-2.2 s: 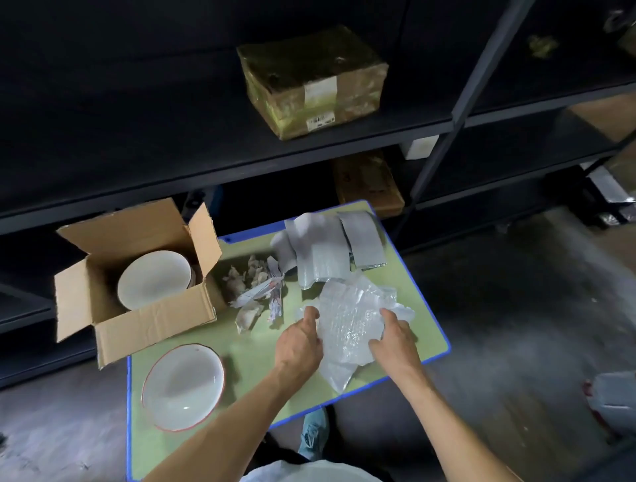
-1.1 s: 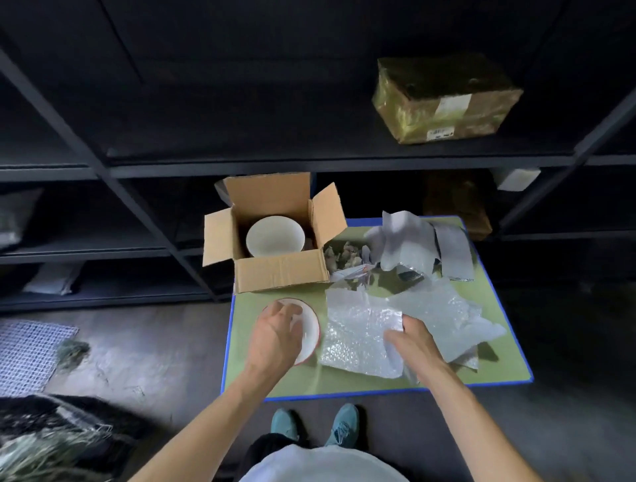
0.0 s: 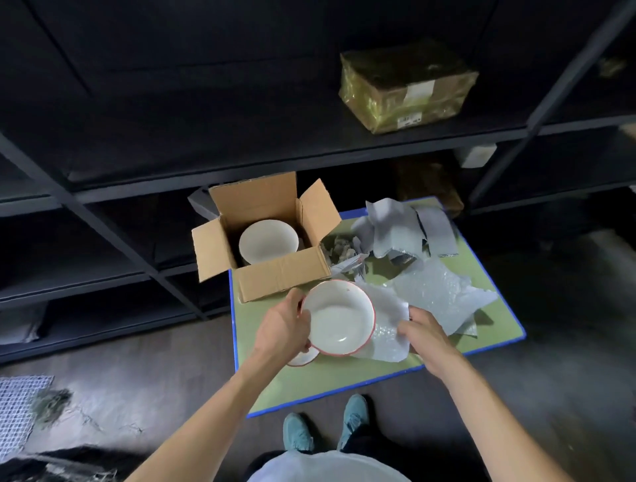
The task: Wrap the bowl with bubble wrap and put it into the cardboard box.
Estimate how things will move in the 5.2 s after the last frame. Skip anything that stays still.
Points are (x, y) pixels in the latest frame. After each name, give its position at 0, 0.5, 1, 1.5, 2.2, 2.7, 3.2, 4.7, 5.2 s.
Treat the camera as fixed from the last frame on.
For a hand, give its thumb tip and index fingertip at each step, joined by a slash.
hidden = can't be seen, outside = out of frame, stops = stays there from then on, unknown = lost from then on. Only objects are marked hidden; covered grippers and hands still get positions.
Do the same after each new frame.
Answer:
white bowl with red rim: (338, 317) (366, 318) (368, 323) (348, 319) (296, 286) (281, 241) (266, 228) (267, 239) (258, 236)
bubble wrap sheet: (384, 324) (349, 356) (343, 357) (341, 365) (301, 329) (288, 278) (277, 262) hidden (243, 223)
left hand: (302, 310)/(308, 308) (332, 304)/(338, 302) (340, 304)/(329, 302) (327, 304)/(320, 308) (264, 280)/(282, 268) (244, 221)/(259, 225) (233, 225)/(244, 234) (238, 233)/(240, 220) (222, 231)/(224, 221)
right hand: (399, 333)/(387, 323) (399, 320)/(381, 313) (390, 318)/(380, 319) (370, 306)/(357, 310) (320, 269)/(310, 271) (305, 227)/(298, 237) (293, 220)/(292, 217) (292, 244)/(287, 216) (246, 259)/(269, 218)

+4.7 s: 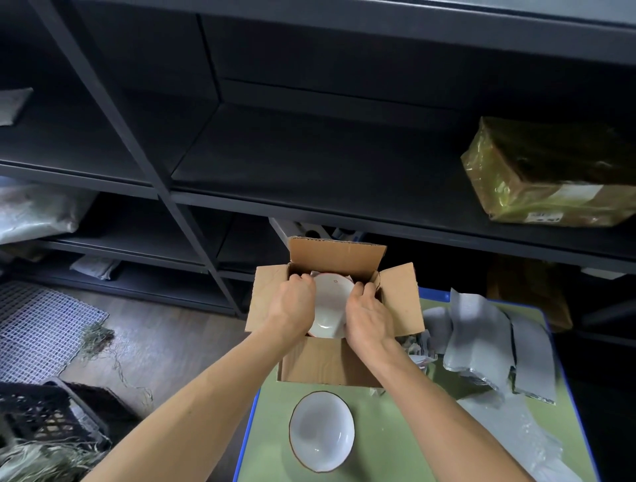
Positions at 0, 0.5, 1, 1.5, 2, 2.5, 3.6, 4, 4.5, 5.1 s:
white bowl with brown rim: (322, 430) (322, 430) (322, 430) (322, 430) (322, 430) (322, 430) (322, 430) (322, 430) (325, 430) (343, 438)
bubble wrap sheet: (517, 432) (517, 432) (517, 432) (517, 432) (517, 432) (517, 432) (514, 459) (496, 454) (405, 440) (405, 470)
left hand: (302, 291)/(309, 275) (287, 287)/(292, 272) (282, 299)/(290, 286) (290, 348)/(296, 337) (379, 428)/(382, 420) (475, 461)/(475, 431) (473, 428)/(476, 419) (442, 435)/(449, 434) (312, 419)/(314, 390) (309, 423)/(322, 410)
right hand: (354, 320)/(360, 285) (300, 321)/(339, 281) (295, 324)/(335, 288) (329, 345)/(341, 323) (419, 442)/(430, 414) outside outside outside (446, 473)/(453, 441) outside/(434, 479)

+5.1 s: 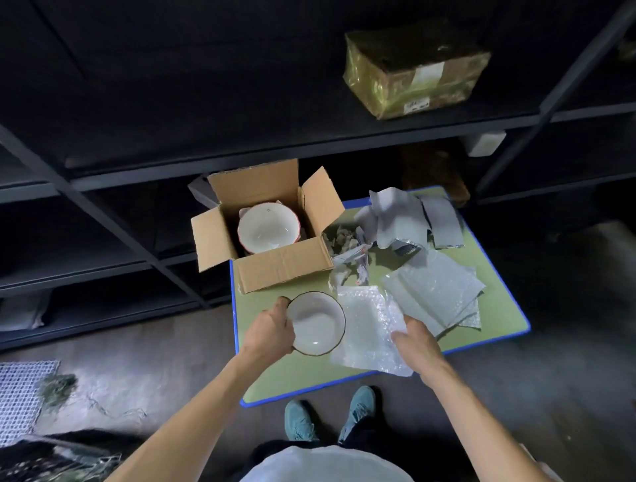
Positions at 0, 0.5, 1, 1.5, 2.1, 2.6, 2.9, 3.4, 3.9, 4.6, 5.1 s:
white bowl with brown rim: (315, 323) (350, 324) (361, 322) (305, 301) (267, 216) (266, 220) (268, 225) (267, 227) (259, 228) (255, 229) (254, 230)
bubble wrap sheet: (372, 330) (379, 355) (366, 366) (320, 342) (278, 253) (282, 189) (283, 196) (278, 199) (271, 198) (267, 203) (267, 204)
left hand: (282, 319)/(290, 309) (319, 313)/(328, 304) (332, 305)/(310, 295) (283, 291)/(290, 281) (244, 207)/(252, 212) (236, 215)/(247, 220) (238, 221)/(242, 221) (234, 223)/(239, 215) (222, 226)/(221, 215) (228, 232)/(227, 220) (230, 237)/(231, 229)
right hand: (396, 336)/(392, 323) (380, 321)/(368, 323) (371, 327)/(368, 320) (312, 285)/(313, 285) (298, 207)/(294, 218) (294, 217)/(284, 203) (295, 223)/(290, 215) (294, 229)/(288, 214) (260, 235)/(279, 194) (246, 242)/(268, 198) (245, 243)/(257, 200)

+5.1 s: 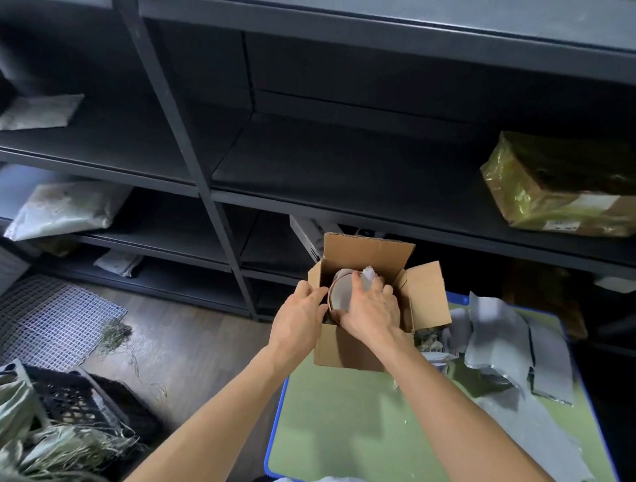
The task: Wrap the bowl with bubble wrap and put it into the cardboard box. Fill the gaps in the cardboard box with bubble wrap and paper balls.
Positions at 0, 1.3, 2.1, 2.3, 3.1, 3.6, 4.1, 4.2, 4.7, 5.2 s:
white bowl with brown rim: (345, 295) (358, 299) stops
bubble wrap sheet: (532, 435) (532, 435) (532, 435) (532, 435) (516, 445) (524, 443) (504, 409) (491, 380) (451, 314) (395, 286)
left hand: (323, 299)/(325, 289) (330, 349)/(338, 329) (445, 427)/(448, 408) (471, 428)/(471, 405) (511, 424)/(520, 419) (499, 410)/(536, 419) (492, 373)/(478, 384) (465, 349)/(454, 366) (380, 302)/(388, 309) (369, 317)/(368, 312)
right hand: (332, 307)/(358, 268) (380, 382)/(386, 336) (482, 450)/(485, 420) (517, 464)/(521, 437) (546, 469)/(553, 466) (566, 448)/(561, 438) (546, 404)/(545, 381) (548, 388)/(549, 360) (495, 337)/(485, 331) (429, 283)/(411, 279)

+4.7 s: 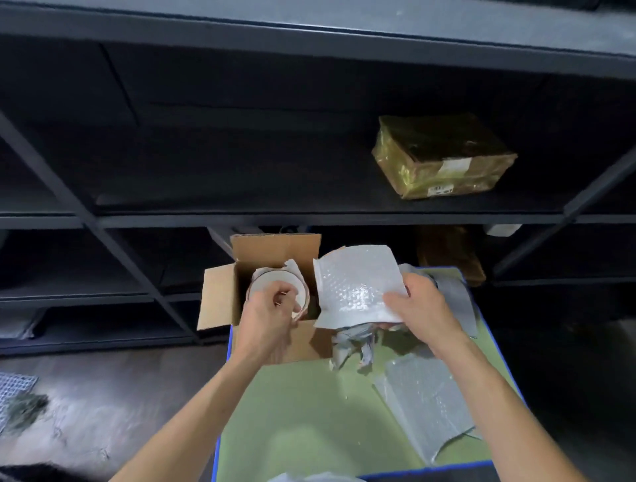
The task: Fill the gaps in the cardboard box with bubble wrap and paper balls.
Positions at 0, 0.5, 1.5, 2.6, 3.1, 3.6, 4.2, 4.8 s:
bubble wrap sheet: (358, 286) (308, 273) (301, 275) (305, 285) (308, 282) (301, 276) (308, 288) (311, 288)
left hand: (290, 291)/(298, 296) (286, 308)/(287, 305) (291, 314)/(297, 300) (296, 315)/(296, 320) (311, 310)/(306, 316) (305, 305)/(299, 318) (308, 303)/(295, 316) (372, 348)/(364, 359)
right hand: (389, 297)/(380, 294) (330, 263)/(316, 263) (312, 289)/(309, 297) (313, 287)/(311, 286) (328, 295)/(323, 294) (319, 274)/(318, 280) (325, 294)/(323, 294) (390, 317)/(388, 323)

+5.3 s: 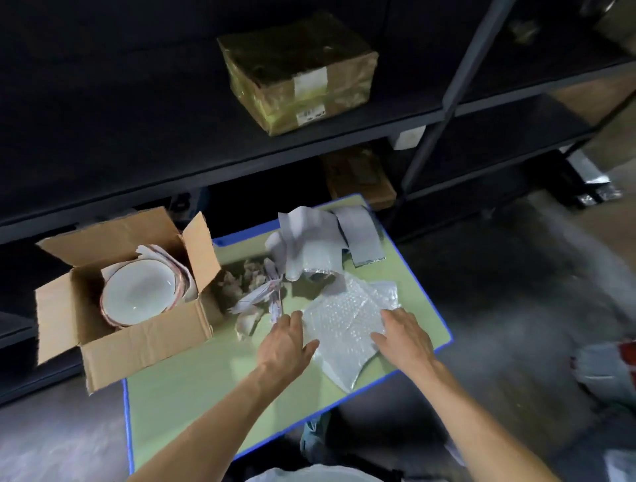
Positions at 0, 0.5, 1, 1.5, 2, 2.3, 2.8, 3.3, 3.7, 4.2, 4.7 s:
bubble wrap sheet: (346, 323) (347, 325) (334, 321) (323, 315) (341, 287) (323, 298) (244, 265) (138, 258) (116, 260) (130, 262) (133, 272)
left hand: (316, 336)/(299, 312) (310, 330)/(298, 296) (297, 325)/(301, 329) (279, 335)/(294, 331) (310, 325)/(304, 306) (280, 288)/(282, 287) (181, 275)/(190, 277) (169, 290)/(171, 298) (153, 292)/(158, 283) (146, 300)/(160, 284) (154, 302)/(167, 294)
right hand: (372, 332)/(383, 323) (388, 327)/(377, 319) (361, 323)/(366, 317) (350, 319)/(361, 314) (349, 304)/(348, 299) (341, 310)/(340, 302) (293, 258)/(277, 255) (195, 231)/(162, 235) (172, 239)/(165, 252) (169, 251)/(172, 256) (166, 255)/(165, 256)

